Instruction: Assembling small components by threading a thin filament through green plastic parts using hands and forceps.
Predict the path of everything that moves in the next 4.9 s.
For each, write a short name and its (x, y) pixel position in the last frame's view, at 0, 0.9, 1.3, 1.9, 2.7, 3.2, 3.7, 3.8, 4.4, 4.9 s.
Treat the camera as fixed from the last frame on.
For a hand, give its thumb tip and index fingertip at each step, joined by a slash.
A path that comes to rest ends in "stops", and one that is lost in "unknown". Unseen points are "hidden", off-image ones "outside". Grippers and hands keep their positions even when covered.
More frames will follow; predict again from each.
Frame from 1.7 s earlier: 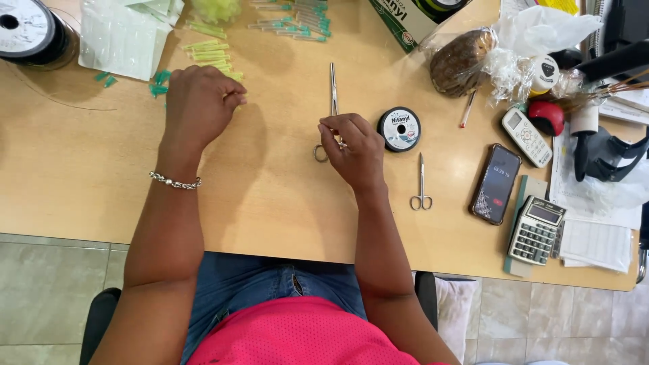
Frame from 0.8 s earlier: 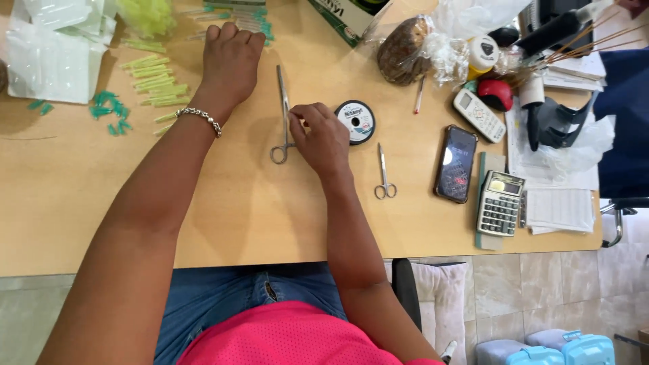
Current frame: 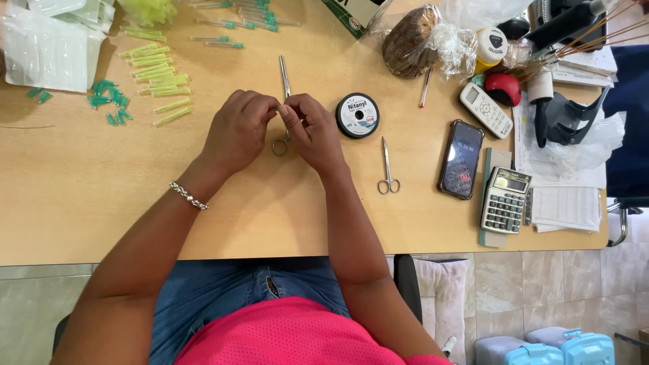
steel forceps: (286, 89) (286, 89) (286, 89) (307, 65) stops
black Nitanyl filament spool: (358, 116) (358, 116) (358, 116) (358, 116) (337, 119) (274, 96) (286, 120) (287, 119) (286, 122) (301, 107)
needle with green hub: hidden (269, 119) (256, 133) (256, 128) hidden hidden hidden hidden hidden hidden
clear needle cap: hidden (261, 123) hidden hidden hidden hidden hidden hidden hidden (226, 126)
left hand: (274, 110)/(275, 106) (232, 98)/(235, 93) (243, 121)/(241, 114) (247, 124)/(250, 123) (266, 123)/(264, 106) (258, 119)/(262, 96) (266, 136)/(265, 120) (258, 128)/(259, 120) (264, 124)/(276, 114) (285, 150)/(285, 111)
right hand: (282, 105)/(283, 109) (281, 114)/(279, 108) (258, 134)/(258, 127) (308, 84)/(302, 84) (314, 138)/(353, 90) (278, 121)/(323, 68) (299, 120)/(304, 96) (301, 117)/(303, 96) (299, 112)/(300, 91) (317, 109)/(322, 94)

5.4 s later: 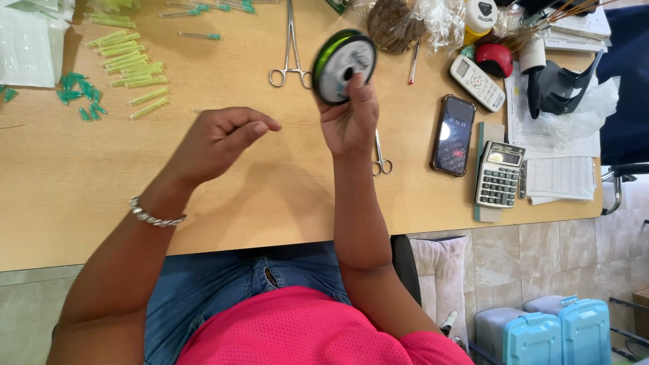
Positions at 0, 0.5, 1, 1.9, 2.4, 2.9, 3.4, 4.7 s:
black Nitanyl filament spool: (344, 67) (439, 71) (438, 71) (348, 79) stops
needle with green hub: hidden (232, 112) (232, 112) (232, 112) (232, 112) (232, 112) (232, 112) (235, 93)
thin green filament strand: hidden hidden hidden hidden (252, 111) (233, 96) (233, 102) (277, 106)
left hand: (266, 125)/(278, 127) (108, 97)/(112, 94) outside/(0, 87) (107, 85)/(109, 84) (244, 116)/(247, 116) (179, 99)/(182, 103) (180, 100)/(184, 102) (236, 92)/(236, 91)
right hand: (358, 78)/(353, 63) (443, 83)/(441, 67) (442, 81)/(442, 71) (364, 72)/(382, 67) (259, 114)/(257, 106) (283, 95)/(282, 97) (284, 102)/(286, 107) (288, 85)/(287, 87)

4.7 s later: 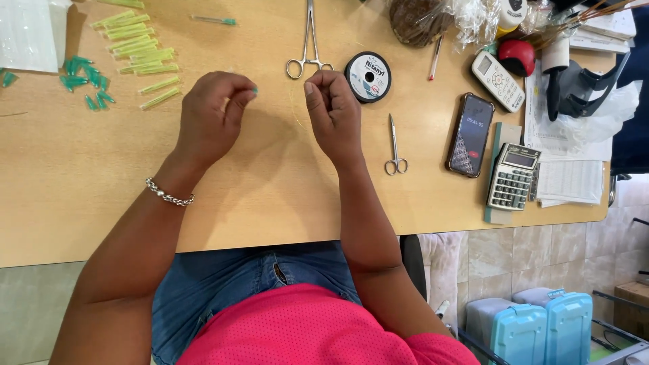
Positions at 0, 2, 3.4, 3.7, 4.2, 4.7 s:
small steel scissors: (394, 148) (394, 148) (394, 148) (402, 144) (402, 150) (323, 158)
needle with green hub: (253, 90) (263, 127) stops
thin green filament strand: (298, 106) hidden hidden hidden hidden (315, 100)
left hand: (255, 89)/(254, 88) (193, 61)/(171, 2) (301, 97)/(301, 103) (301, 98)/(301, 104) (302, 98)/(304, 103) (306, 102)/(307, 106)
right hand: (311, 85)/(310, 87) (318, 94)/(317, 93) (405, 172)/(412, 158) (396, 163)/(404, 150) (404, 164)/(409, 158) (315, 169)/(306, 161)

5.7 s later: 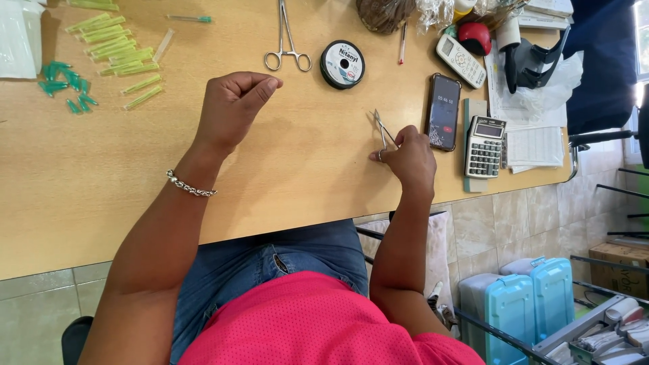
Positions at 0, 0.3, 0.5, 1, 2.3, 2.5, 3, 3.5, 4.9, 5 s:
needle with green hub: (243, 116) (243, 116) (243, 116) (243, 116) (178, 44) (149, 29) (205, 50) (221, 56) (227, 57) (227, 57)
thin green filament strand: (283, 82) (278, 78) (273, 77) (253, 74) (209, 68) (228, 66) (278, 60) (254, 79) (257, 85) (257, 85)
left hand: (273, 80)/(281, 82) (267, 77)/(274, 78) (263, 74)/(269, 78) (252, 73)/(259, 78) (172, 31)/(165, 26) (130, 18)/(127, 16) (189, 34)/(186, 40) (208, 46)/(208, 48) (216, 49)/(218, 48) (216, 49)/(218, 48)
right hand: (373, 159)/(396, 146) (370, 151)/(379, 149) (330, 125)/(338, 119) (257, 78)/(253, 66) (398, 46)/(399, 37) (405, 48)/(405, 43) (292, 63)/(290, 59) (263, 77)/(261, 72) (269, 88)/(272, 93) (269, 89)/(271, 94)

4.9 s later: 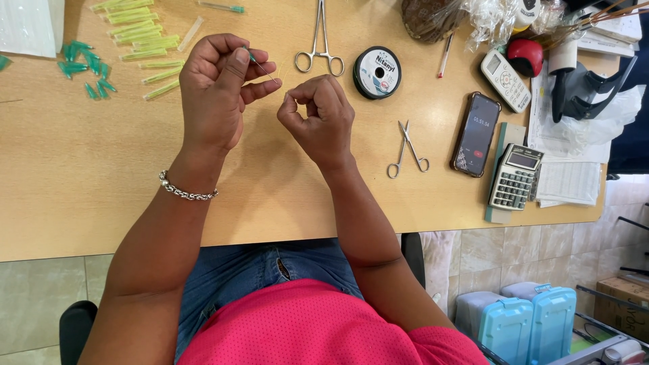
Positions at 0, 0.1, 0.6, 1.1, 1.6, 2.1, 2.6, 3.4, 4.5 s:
needle with green hub: (255, 60) (255, 60) (256, 61) (253, 59) (239, 52) (255, 61) (239, 50) (244, 51) (299, 112)
thin green filament strand: (283, 91) (283, 91) (283, 90) (277, 83) (276, 90) (275, 88) (274, 86) (270, 87) (311, 89)
left hand: (244, 49)/(246, 48) (245, 49)/(246, 48) (246, 50)/(248, 49) (242, 49)/(243, 46) (226, 40)/(226, 39) (243, 50)/(245, 46) (225, 38)/(225, 35) (240, 48)/(228, 32) (304, 110)/(306, 100)
right hand: (296, 95)/(298, 103) (295, 96)/(297, 103) (291, 93)/(295, 103) (280, 88)/(283, 85) (281, 94)/(291, 85) (279, 93)/(291, 84) (279, 91)/(284, 87) (274, 94)/(282, 86) (318, 75)/(320, 81)

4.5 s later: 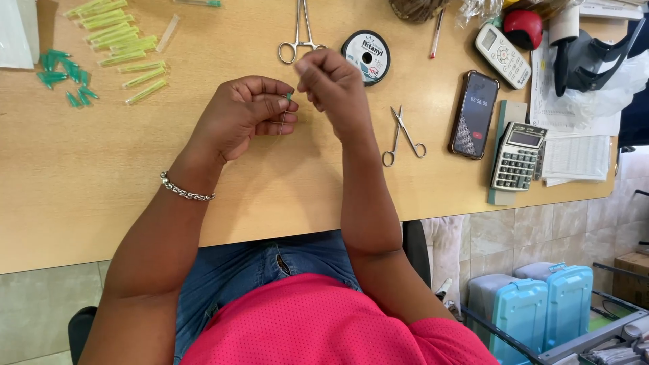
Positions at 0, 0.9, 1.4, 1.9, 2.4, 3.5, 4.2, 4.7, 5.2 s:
needle with green hub: (285, 105) (281, 103) (280, 102) (278, 102) (277, 101) (279, 101) (279, 101) (279, 102) (111, 12)
thin green filament strand: (294, 81) (303, 76) (275, 141) (273, 144) (282, 150) (282, 144) (284, 86) (284, 86) hidden
left hand: (288, 103)/(290, 93) (282, 100)/(284, 91) (282, 98)/(285, 88) (279, 98)/(281, 88) (279, 97)/(281, 88) (282, 99)/(283, 89) (281, 98)/(283, 89) (281, 98)/(281, 89) (111, 12)/(106, 13)
right hand: (300, 66)/(303, 71) (336, 49)/(333, 49) (284, 79)/(281, 75) (288, 77)/(285, 69) (288, 75)/(287, 76) (291, 72)/(288, 75) (292, 73)/(288, 77) (292, 72)/(288, 75) (326, 144)/(296, 136)

